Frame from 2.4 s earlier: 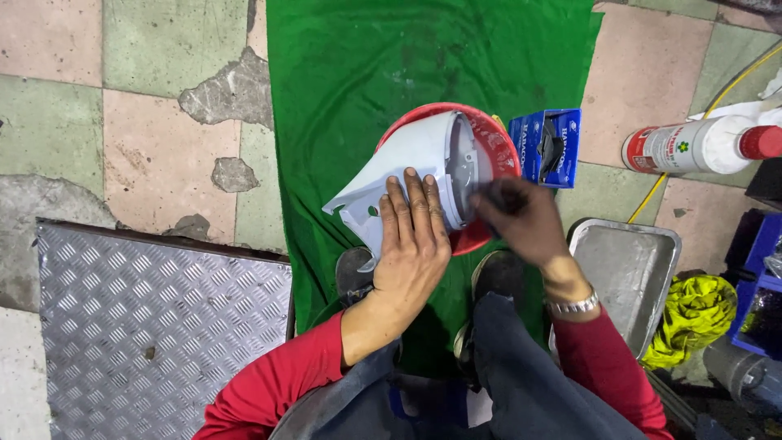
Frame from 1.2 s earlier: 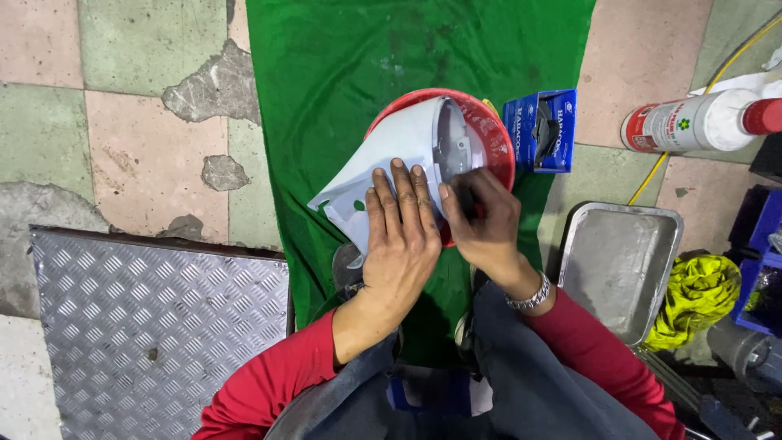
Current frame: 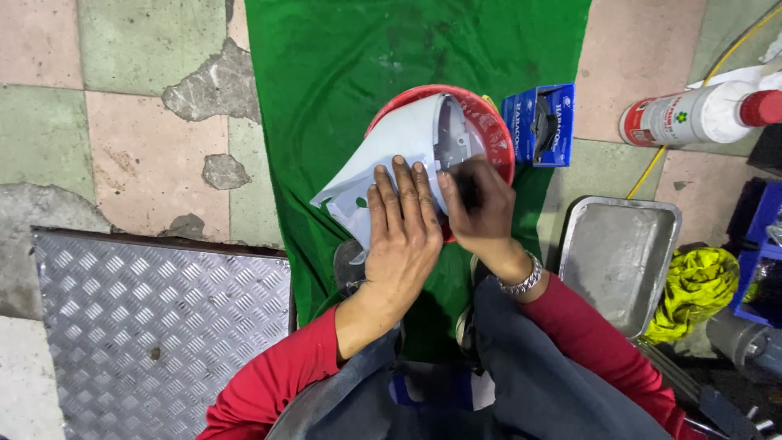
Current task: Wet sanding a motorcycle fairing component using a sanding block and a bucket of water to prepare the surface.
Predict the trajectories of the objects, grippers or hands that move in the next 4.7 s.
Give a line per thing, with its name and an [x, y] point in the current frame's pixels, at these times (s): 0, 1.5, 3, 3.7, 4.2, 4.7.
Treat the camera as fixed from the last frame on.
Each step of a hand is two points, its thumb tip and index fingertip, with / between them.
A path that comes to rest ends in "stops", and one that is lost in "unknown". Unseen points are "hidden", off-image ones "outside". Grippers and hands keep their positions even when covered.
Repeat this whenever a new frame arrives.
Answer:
dark sanding block: [466, 189] [473, 213] [474, 217] [468, 211] [473, 217] [471, 210]
right hand: [442, 176]/[447, 181] [453, 204]/[453, 202] [455, 203]/[453, 200] [447, 196]/[450, 193] [454, 204]/[454, 201] [448, 196]/[448, 196]

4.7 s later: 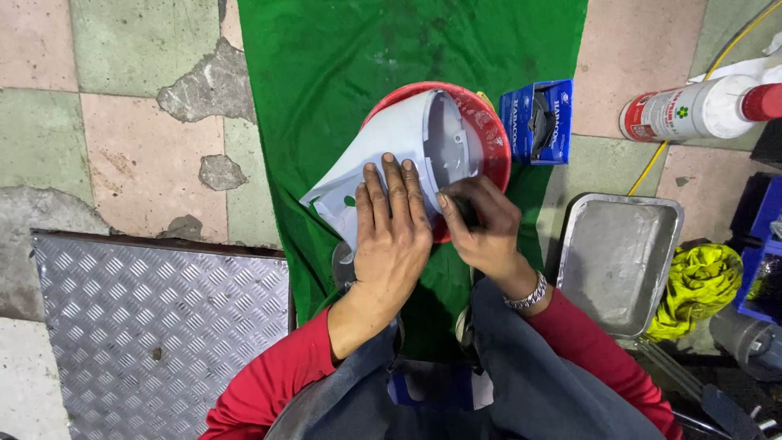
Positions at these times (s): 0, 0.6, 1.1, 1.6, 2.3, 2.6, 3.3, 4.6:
dark sanding block: [464, 208] [461, 201] [461, 203] [458, 181] [464, 209] [460, 195] [456, 187] [431, 144]
right hand: [441, 193]/[441, 193] [440, 185]/[441, 190] [440, 187]/[443, 192] [429, 163]/[436, 170] [442, 192]/[447, 200] [435, 176]/[440, 182] [428, 169]/[443, 180] [436, 159]/[436, 150]

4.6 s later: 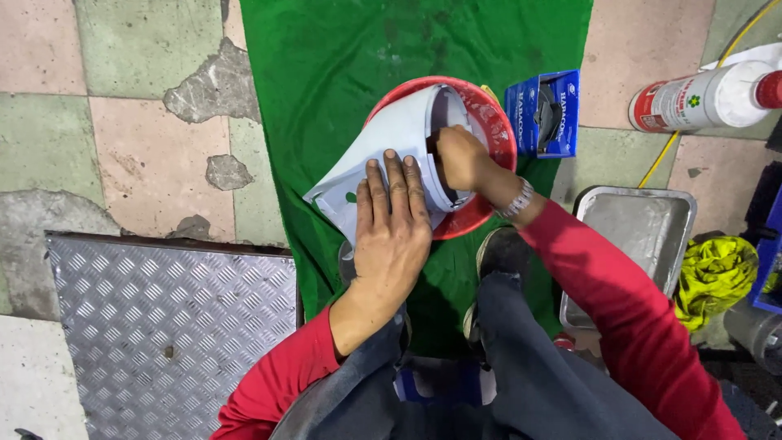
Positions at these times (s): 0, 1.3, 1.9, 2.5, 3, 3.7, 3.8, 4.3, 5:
dark sanding block: [434, 144] [467, 207] [462, 206] [466, 206] [464, 206] [465, 206] [465, 203] [461, 198] [452, 170]
right hand: [439, 159]/[439, 150] [446, 196]/[449, 195] [440, 187]/[441, 191] [444, 193]/[445, 188] [442, 190]/[443, 191] [442, 189]/[445, 190] [441, 186]/[442, 190] [440, 179]/[441, 187] [428, 151]/[440, 167]

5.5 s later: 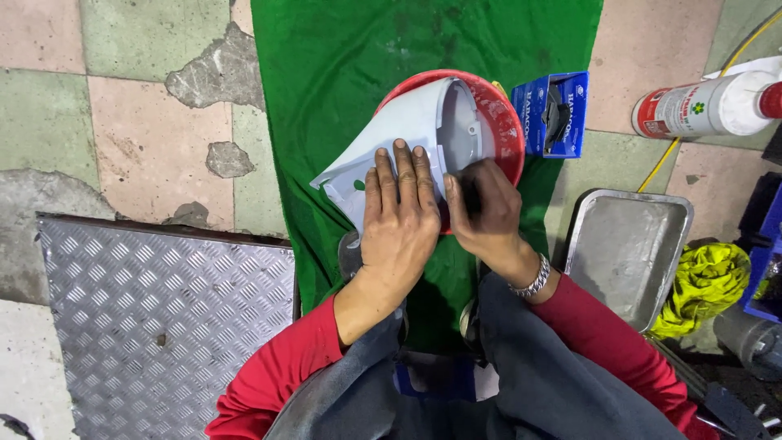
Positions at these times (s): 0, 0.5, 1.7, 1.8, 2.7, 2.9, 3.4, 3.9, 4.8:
dark sanding block: [469, 193] [468, 192] [471, 199] [465, 183] [465, 178] [462, 153] [489, 204] [471, 196] [471, 204]
right hand: [450, 173]/[456, 188] [450, 173]/[455, 187] [450, 180]/[454, 191] [443, 164]/[452, 178] [441, 162]/[453, 174] [438, 139]/[453, 150] [465, 193]/[470, 195] [451, 180]/[451, 184] [451, 185]/[451, 193]

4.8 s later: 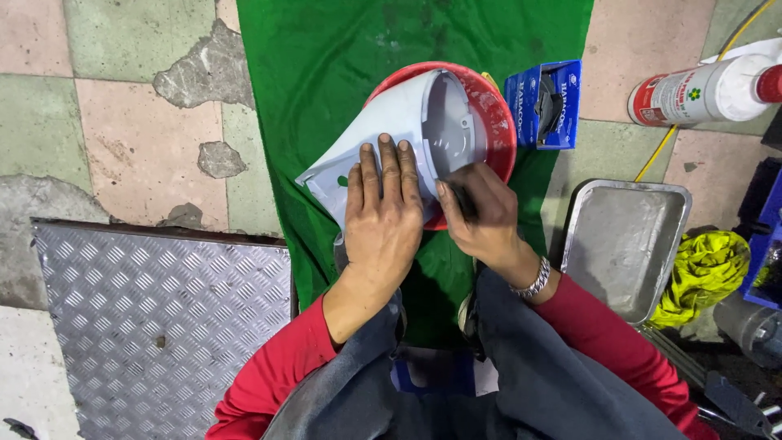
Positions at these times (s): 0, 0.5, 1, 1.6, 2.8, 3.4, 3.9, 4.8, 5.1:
dark sanding block: [462, 199] [471, 203] [431, 132] [476, 142] [450, 169] [451, 165] [453, 175] [449, 165] [466, 200]
right hand: [441, 180]/[442, 188] [450, 193]/[457, 198] [442, 141]/[442, 143] [447, 143]/[452, 146] [426, 151]/[435, 164] [425, 146]/[438, 161] [431, 159]/[445, 176] [427, 146]/[442, 159] [445, 189]/[449, 197]

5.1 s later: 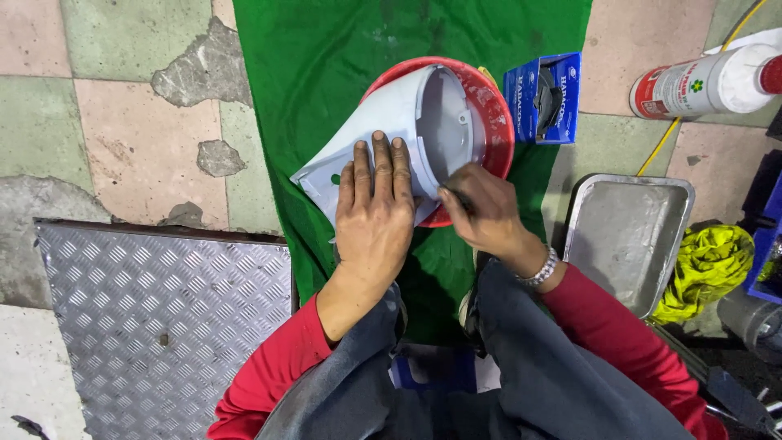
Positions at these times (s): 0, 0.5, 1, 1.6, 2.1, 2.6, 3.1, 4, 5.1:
dark sanding block: [461, 198] [425, 131] [475, 145] [450, 187] [443, 174] [444, 166] [443, 168] [451, 200] [466, 208]
left hand: [407, 177]/[396, 138] [408, 176]/[396, 138] [406, 175]/[394, 139] [399, 171]/[394, 138] [389, 170]/[394, 136] [388, 171]/[395, 137] [388, 173]/[394, 139] [391, 174]/[393, 143] [393, 176]/[395, 144]
right hand: [440, 187]/[444, 195] [435, 140]/[436, 144] [445, 145]/[450, 145] [429, 168]/[432, 179] [422, 156]/[432, 169] [420, 151]/[435, 165] [417, 154]/[427, 164] [429, 183]/[438, 188] [449, 196]/[457, 197]

